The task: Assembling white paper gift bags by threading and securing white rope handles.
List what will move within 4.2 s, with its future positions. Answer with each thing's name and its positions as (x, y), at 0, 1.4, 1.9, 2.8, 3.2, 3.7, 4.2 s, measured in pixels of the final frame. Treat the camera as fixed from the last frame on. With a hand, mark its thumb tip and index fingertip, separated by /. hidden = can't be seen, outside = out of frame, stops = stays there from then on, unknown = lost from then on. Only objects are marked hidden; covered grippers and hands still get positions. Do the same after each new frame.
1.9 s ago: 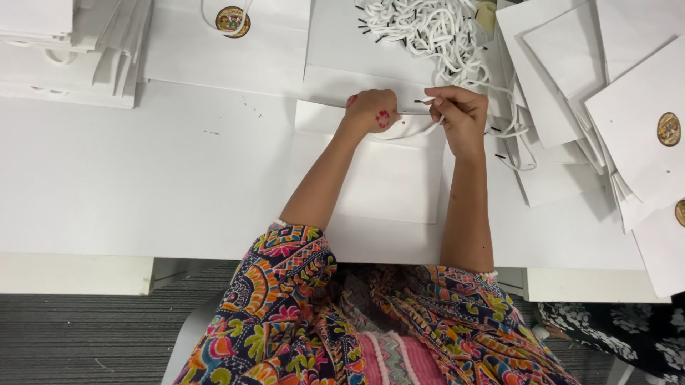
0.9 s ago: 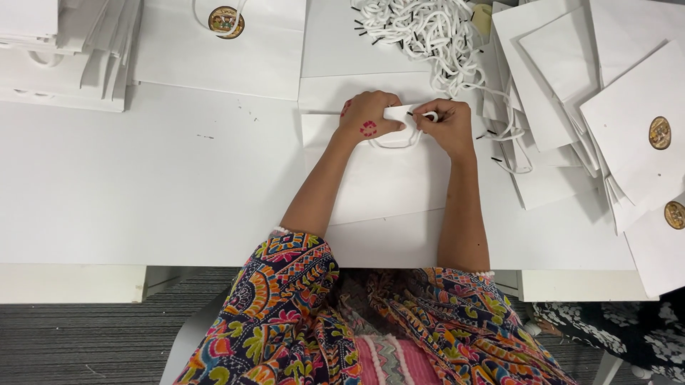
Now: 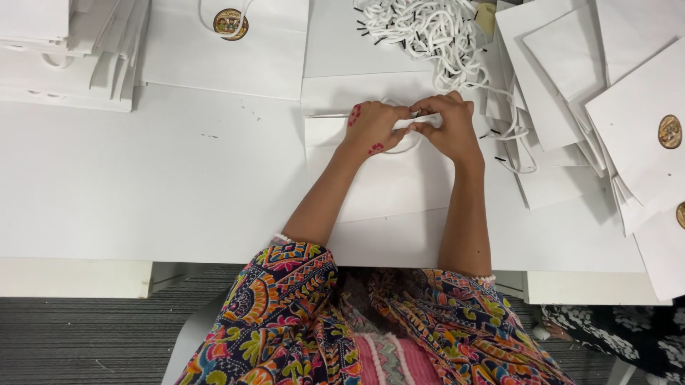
white paper gift bag with round logo: (380, 166) (380, 163) (378, 161) (386, 146) (396, 137) (395, 128) (383, 147)
white rope handle: (407, 149) (413, 148) (406, 152) (423, 123) (401, 176) (420, 172) (430, 185)
left hand: (408, 129)/(409, 117) (406, 137)/(415, 122) (404, 128)/(409, 112) (406, 105)/(395, 85) (373, 151)/(372, 146) (384, 119)/(376, 112) (336, 119)/(328, 114)
right hand: (410, 127)/(414, 112) (427, 105)/(441, 100) (413, 126)/(430, 125) (463, 97)/(453, 109) (433, 108)/(455, 121) (456, 112)/(466, 101) (444, 110)/(447, 98)

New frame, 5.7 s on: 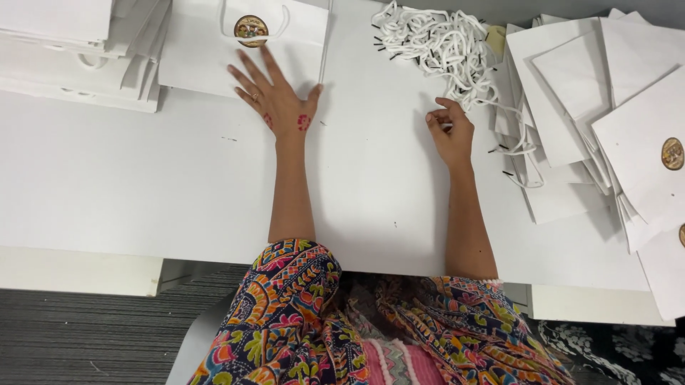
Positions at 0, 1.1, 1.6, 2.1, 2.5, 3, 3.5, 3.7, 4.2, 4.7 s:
white paper gift bag with round logo: (650, 144) (650, 144) (650, 144) (660, 144) (581, 94) (413, 166) (396, 183) stops
left hand: (320, 89)/(258, 44) (381, 109)/(376, 94) (381, 110)/(378, 95) (381, 111)/(378, 99) (378, 105)/(376, 97) (392, 137)/(387, 98) (380, 151)/(380, 129) (382, 150)/(383, 132) (388, 149)/(381, 131) (388, 147)/(389, 117)
right hand: (429, 116)/(437, 101) (564, 142)/(588, 144) (628, 164)/(651, 202) (616, 195)/(645, 214) (619, 161)/(636, 152) (478, 121)/(476, 114) (451, 123)/(454, 114) (433, 123)/(436, 109) (441, 119)/(447, 106) (432, 119)/(432, 114)

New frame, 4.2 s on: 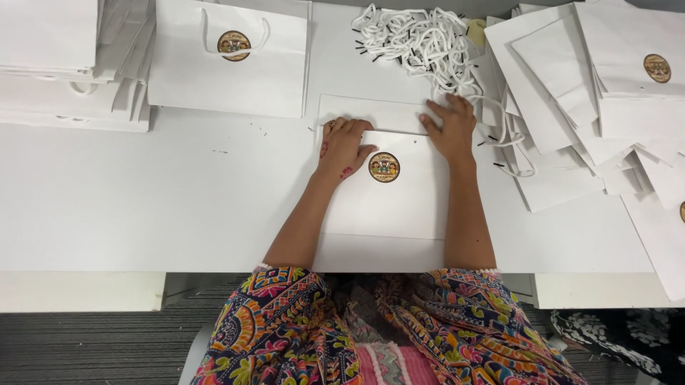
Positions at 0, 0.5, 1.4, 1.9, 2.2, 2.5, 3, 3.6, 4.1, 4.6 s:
white rope handle: hidden (468, 102) (423, 103) (402, 128) (384, 145) (386, 156) (368, 160) (372, 170) (368, 173) (366, 174)
left hand: (376, 148)/(368, 131) (376, 146)/(374, 117) (351, 116)/(352, 112) (385, 136)/(381, 112) (394, 157)/(395, 132) (389, 161)/(394, 162) (355, 158)/(346, 118) (359, 158)/(348, 133) (357, 155)/(347, 132) (355, 152)/(348, 132)
right hand: (428, 115)/(433, 100) (418, 115)/(417, 110) (500, 102)/(505, 90) (448, 112)/(442, 104) (404, 129)/(393, 128) (434, 104)/(426, 104) (408, 114)/(406, 120) (366, 138)/(361, 132) (360, 141)/(365, 140) (353, 144)/(360, 138)

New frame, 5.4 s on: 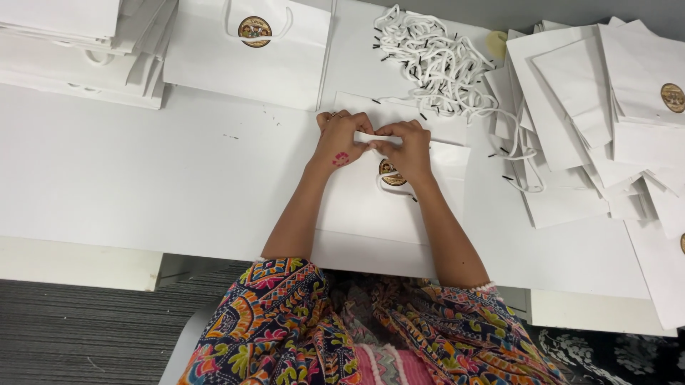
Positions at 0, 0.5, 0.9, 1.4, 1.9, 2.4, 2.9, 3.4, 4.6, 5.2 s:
white paper gift bag with round logo: (391, 188) (389, 194) (390, 195) (390, 196) (390, 195) (389, 195) (387, 185) (387, 176) stops
white rope handle: (381, 176) (392, 178) (394, 179) (392, 180) (393, 179) (388, 182) (374, 177) (377, 190) (410, 151) (405, 175)
left hand: (374, 148)/(368, 136) (366, 150)/(373, 146) (366, 150)/(372, 145) (362, 148)/(370, 151) (360, 150)/(370, 148) (371, 154)/(369, 144) (363, 141)/(363, 132) (358, 133)/(357, 124) (375, 180)/(371, 149) (383, 200)/(402, 127)
right hand: (373, 144)/(380, 134) (388, 142)/(388, 143) (389, 139)/(388, 135) (384, 148)/(385, 146) (387, 144)/(388, 145) (392, 135)/(391, 137) (368, 151)/(381, 144) (370, 171)/(370, 171) (484, 102)/(475, 120) (430, 125)/(430, 111)

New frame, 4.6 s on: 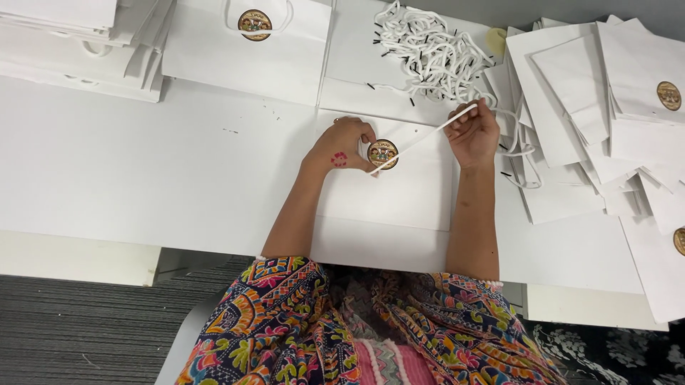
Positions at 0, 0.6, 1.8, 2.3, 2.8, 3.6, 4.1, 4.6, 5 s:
white rope handle: (410, 147) (405, 171) (408, 186) (406, 188) (406, 189) (405, 195) (400, 199) (398, 190) (372, 157)
left hand: (374, 176)/(371, 145) (383, 196)/(402, 123) (405, 197)/(410, 123) (405, 200)/(411, 127) (405, 199)/(414, 127) (402, 207)/(415, 133) (399, 210)/(417, 139) (406, 203)/(415, 130) (380, 163)/(401, 112)
right hand: (485, 98)/(476, 116) (431, 121)/(430, 107) (421, 141)/(425, 137) (420, 142)/(431, 121) (412, 143)/(415, 125) (430, 135)/(426, 132) (440, 133)/(435, 132) (430, 160)/(429, 140) (423, 160)/(426, 143)

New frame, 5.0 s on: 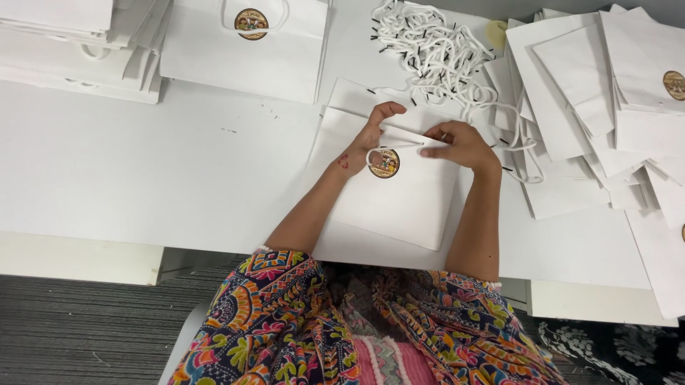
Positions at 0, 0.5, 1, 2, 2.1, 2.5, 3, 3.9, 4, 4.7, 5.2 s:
white paper gift bag with round logo: (384, 179) (391, 159) (385, 172) (387, 167) (387, 167) (388, 167) (390, 166) (388, 166) (388, 166) (389, 170) (390, 172)
white rope handle: (371, 155) (398, 171) (394, 192) (396, 181) (398, 182) (400, 184) (401, 184) (401, 186) (401, 186) (403, 187) (403, 192)
white rope handle: hidden (404, 82) (404, 82) (404, 82) (404, 82) (404, 82) (404, 82) (387, 77) (385, 76) (397, 111) (401, 122)
left hand: (379, 161)/(401, 109) (381, 123)/(376, 97) (382, 137)/(363, 132) (378, 127)/(359, 130) (380, 124)/(359, 130) (377, 139)/(362, 112) (376, 140)/(365, 121) (374, 145)/(363, 118) (374, 146)/(362, 118) (377, 147)/(361, 120) (356, 127)/(362, 123)
right hand: (424, 157)/(427, 139) (426, 135)/(438, 121) (427, 154)/(428, 141) (421, 150)/(423, 147) (424, 140)/(429, 129) (426, 121)/(426, 114) (422, 140)/(424, 122) (382, 85)/(377, 67) (382, 85)/(375, 70) (381, 115)/(375, 111) (384, 114)/(381, 105)

